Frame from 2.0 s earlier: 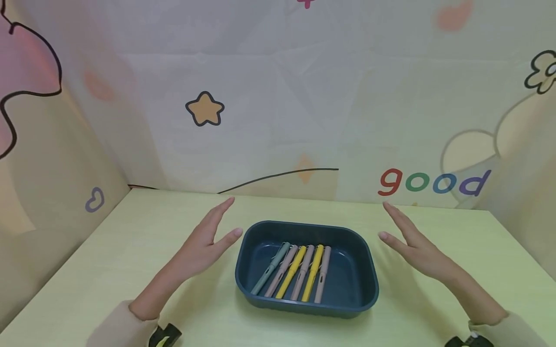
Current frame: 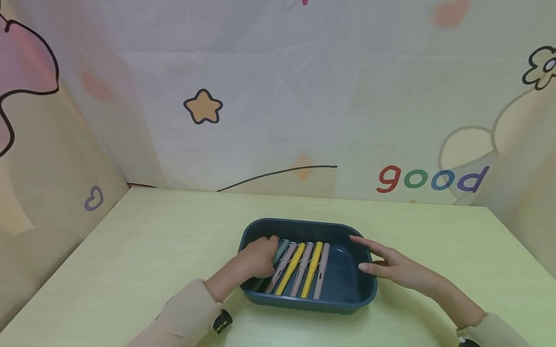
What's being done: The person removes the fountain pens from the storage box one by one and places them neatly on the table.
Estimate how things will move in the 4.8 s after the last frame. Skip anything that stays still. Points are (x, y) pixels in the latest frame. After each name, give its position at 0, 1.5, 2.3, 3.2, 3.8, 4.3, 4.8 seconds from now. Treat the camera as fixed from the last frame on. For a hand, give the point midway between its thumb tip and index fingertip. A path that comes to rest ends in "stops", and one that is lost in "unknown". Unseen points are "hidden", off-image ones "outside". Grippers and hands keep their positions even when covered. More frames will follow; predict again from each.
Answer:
teal fountain pen: (274, 262) (261, 234) (230, 223) (232, 232) (231, 236) stops
left hand: (279, 249) (269, 223) (238, 213) (239, 224) (240, 228) stops

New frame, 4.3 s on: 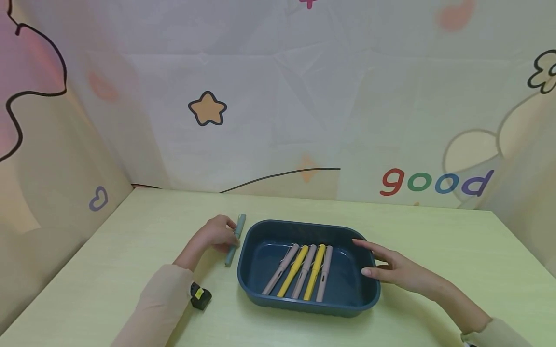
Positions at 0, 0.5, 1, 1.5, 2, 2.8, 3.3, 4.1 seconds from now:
left hand: (243, 231) (243, 232) (242, 232) (240, 222) (261, 228) (287, 247) (291, 256) (285, 262)

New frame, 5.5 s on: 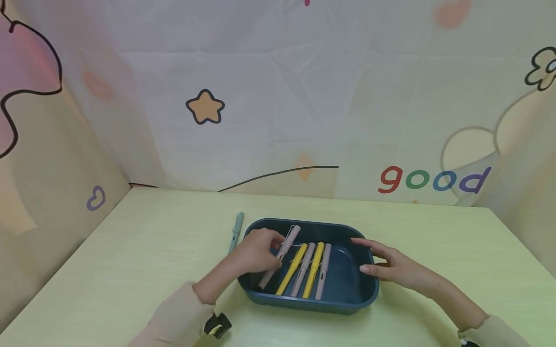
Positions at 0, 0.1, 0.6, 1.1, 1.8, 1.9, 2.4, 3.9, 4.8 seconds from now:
dusty pink fountain pen: (280, 256) (279, 254) (264, 233) (235, 228) (219, 226) (219, 227) (219, 228) (220, 237) (219, 239)
left hand: (285, 247) (285, 244) (271, 224) (245, 215) (227, 217) (227, 218) (228, 220) (229, 229) (228, 231)

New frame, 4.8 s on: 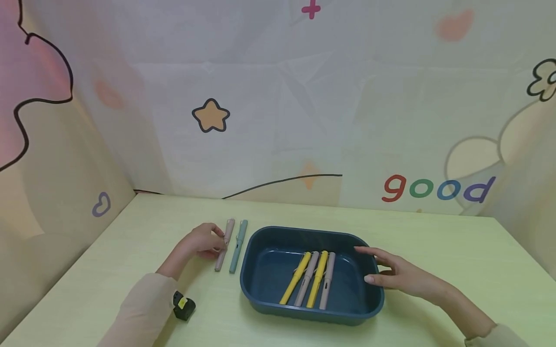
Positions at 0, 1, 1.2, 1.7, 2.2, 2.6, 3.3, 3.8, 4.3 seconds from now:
left hand: (231, 238) (239, 225) (251, 229) (276, 238) (295, 251) (300, 261) (299, 271) (297, 272) (297, 264)

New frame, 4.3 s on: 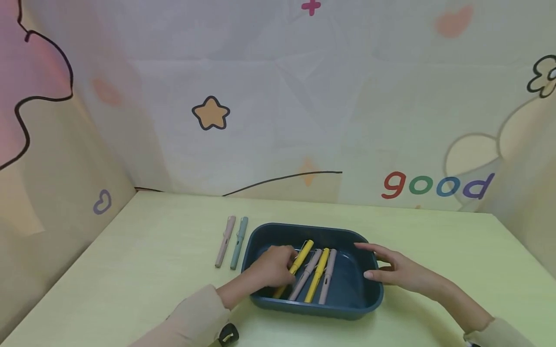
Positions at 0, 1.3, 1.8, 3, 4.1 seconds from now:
yellow fountain pen: (294, 269) (275, 238) (251, 230) (209, 229) (208, 237)
left hand: (297, 261) (280, 232) (259, 224) (218, 222) (218, 230)

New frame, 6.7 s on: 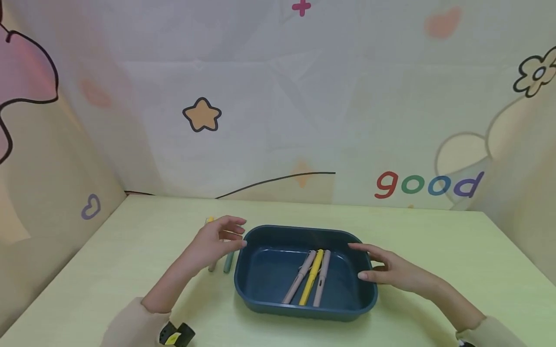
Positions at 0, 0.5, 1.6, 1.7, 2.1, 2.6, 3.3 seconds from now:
dusty pink fountain pen: (300, 277) (300, 277) (300, 277) (301, 277) (300, 276) (300, 272) (295, 252)
left hand: (250, 228) (284, 242) (303, 269) (303, 271) (302, 274) (302, 269) (298, 245)

